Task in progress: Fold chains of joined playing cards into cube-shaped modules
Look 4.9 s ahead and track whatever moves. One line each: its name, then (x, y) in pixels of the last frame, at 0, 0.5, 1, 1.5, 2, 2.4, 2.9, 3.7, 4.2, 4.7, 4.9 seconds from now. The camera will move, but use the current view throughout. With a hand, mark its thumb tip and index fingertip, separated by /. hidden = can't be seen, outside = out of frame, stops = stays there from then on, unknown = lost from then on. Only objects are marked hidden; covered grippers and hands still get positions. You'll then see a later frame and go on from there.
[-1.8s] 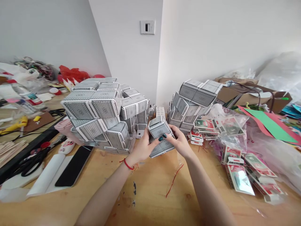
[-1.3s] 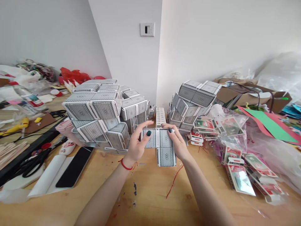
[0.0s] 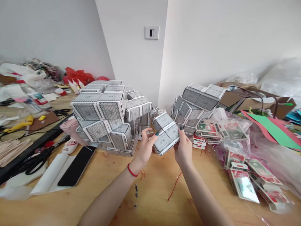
L-shaped playing card module: (166, 134) (165, 141) (166, 140) (167, 152) (160, 140) (158, 140) (156, 141) (159, 143) (158, 146) (165, 140) (166, 142)
left hand: (154, 133)/(153, 130) (151, 131)/(156, 136) (154, 135)/(156, 136) (158, 139)/(160, 143) (150, 130)/(144, 120) (148, 129)/(144, 119) (148, 129)/(145, 118) (150, 130)/(147, 125) (148, 128)/(148, 127) (155, 133)/(158, 126) (157, 135)/(160, 128)
right hand: (179, 129)/(174, 130) (171, 132)/(165, 130) (172, 131)/(167, 129) (176, 132)/(177, 122) (174, 130)/(171, 132) (173, 133)/(168, 134) (169, 137)/(166, 136) (171, 138)/(169, 135) (163, 140)/(164, 136) (169, 137)/(167, 135) (165, 141)/(163, 136)

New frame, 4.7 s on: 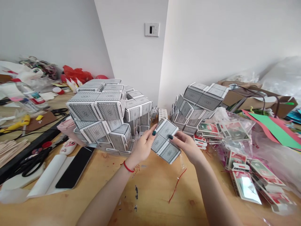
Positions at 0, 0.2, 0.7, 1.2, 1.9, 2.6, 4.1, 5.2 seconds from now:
L-shaped playing card module: (166, 141) (167, 142) (168, 139) (165, 136) (163, 144) (165, 147) (165, 156) hidden
left hand: (155, 134)/(158, 126) (158, 136)/(161, 128) (152, 133)/(156, 128) (150, 129)/(156, 127) (151, 141)/(154, 124) (154, 134)/(154, 135) (152, 155)/(154, 152) (156, 160)/(160, 160)
right hand: (170, 138)/(167, 135) (166, 142)/(164, 137) (167, 138)/(165, 135) (167, 142)/(168, 128) (171, 138)/(169, 126) (171, 136)/(172, 137) (170, 158)/(170, 154) unknown

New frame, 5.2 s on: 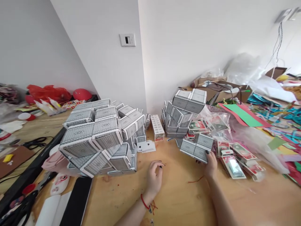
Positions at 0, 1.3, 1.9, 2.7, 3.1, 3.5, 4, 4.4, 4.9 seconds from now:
red and green playing card box: (159, 137) (159, 137) (160, 135) (162, 151) (162, 157) (161, 160) stops
left hand: (161, 168)/(164, 167) (161, 171)/(166, 170) (162, 171)/(167, 171) (159, 163)/(151, 153) (155, 159)/(153, 152) (154, 159)/(153, 151) (153, 161)/(155, 151) (155, 161)/(158, 157) (156, 162)/(158, 157)

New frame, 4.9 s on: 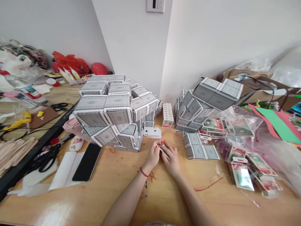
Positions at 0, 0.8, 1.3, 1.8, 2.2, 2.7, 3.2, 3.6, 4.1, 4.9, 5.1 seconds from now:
left hand: (158, 148)/(162, 145) (161, 147)/(164, 139) (160, 148)/(163, 139) (159, 145)/(162, 137) (160, 145)/(163, 138) (160, 146)/(162, 139) (160, 145)/(161, 138) (161, 145)/(162, 139) (161, 143)/(160, 143) (163, 145)/(161, 147) (163, 146)/(161, 147)
right hand: (163, 153)/(159, 147) (164, 151)/(163, 144) (162, 151)/(161, 143) (162, 152)/(161, 143) (163, 151)/(162, 143) (163, 150)/(162, 143) (164, 149)/(163, 142) (164, 149)/(164, 142) (167, 149)/(166, 142) stops

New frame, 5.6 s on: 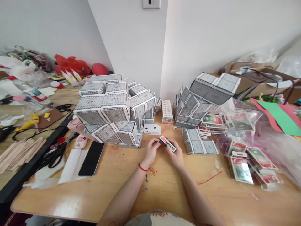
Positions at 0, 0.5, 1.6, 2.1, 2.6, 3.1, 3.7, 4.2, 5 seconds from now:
red and green playing card box: (168, 144) (168, 144) (175, 141) (171, 142) (167, 148) (169, 149) (171, 151) (171, 151) (168, 138)
left hand: (161, 143)/(160, 142) (157, 141)/(155, 142) (162, 145)/(162, 145) (159, 143)/(157, 144) (151, 139)/(149, 139) (155, 140)/(152, 141) (166, 153)/(164, 158) (168, 161)/(164, 161) (160, 151)/(159, 157)
right hand: (167, 146)/(167, 141) (171, 143)/(171, 143) (177, 142)/(179, 138) (175, 145)/(176, 140) (171, 146)/(172, 138) (173, 145)/(172, 140) (173, 145)/(172, 141) (170, 142)/(169, 142) (173, 139)/(173, 134)

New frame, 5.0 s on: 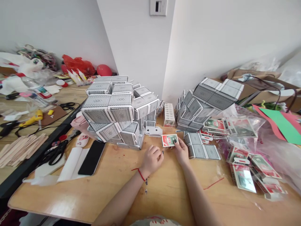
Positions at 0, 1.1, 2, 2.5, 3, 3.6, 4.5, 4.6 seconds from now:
red and green playing card box: (170, 141) (168, 142) (169, 143) (168, 144) (168, 144) (169, 144) (163, 147) (163, 146)
left hand: (161, 154)/(160, 159) (161, 145)/(163, 140) (165, 146)/(165, 146) (164, 148)/(163, 152) (164, 148)/(161, 153) (162, 148)/(160, 154) (161, 149)/(160, 147) (161, 149)/(160, 146)
right hand: (175, 141)/(174, 137) (174, 143)/(171, 140) (174, 144)/(173, 137) (174, 143)/(172, 137) (174, 144)/(173, 137) (175, 143)/(173, 137) (172, 145)/(163, 144) (170, 147)/(164, 146)

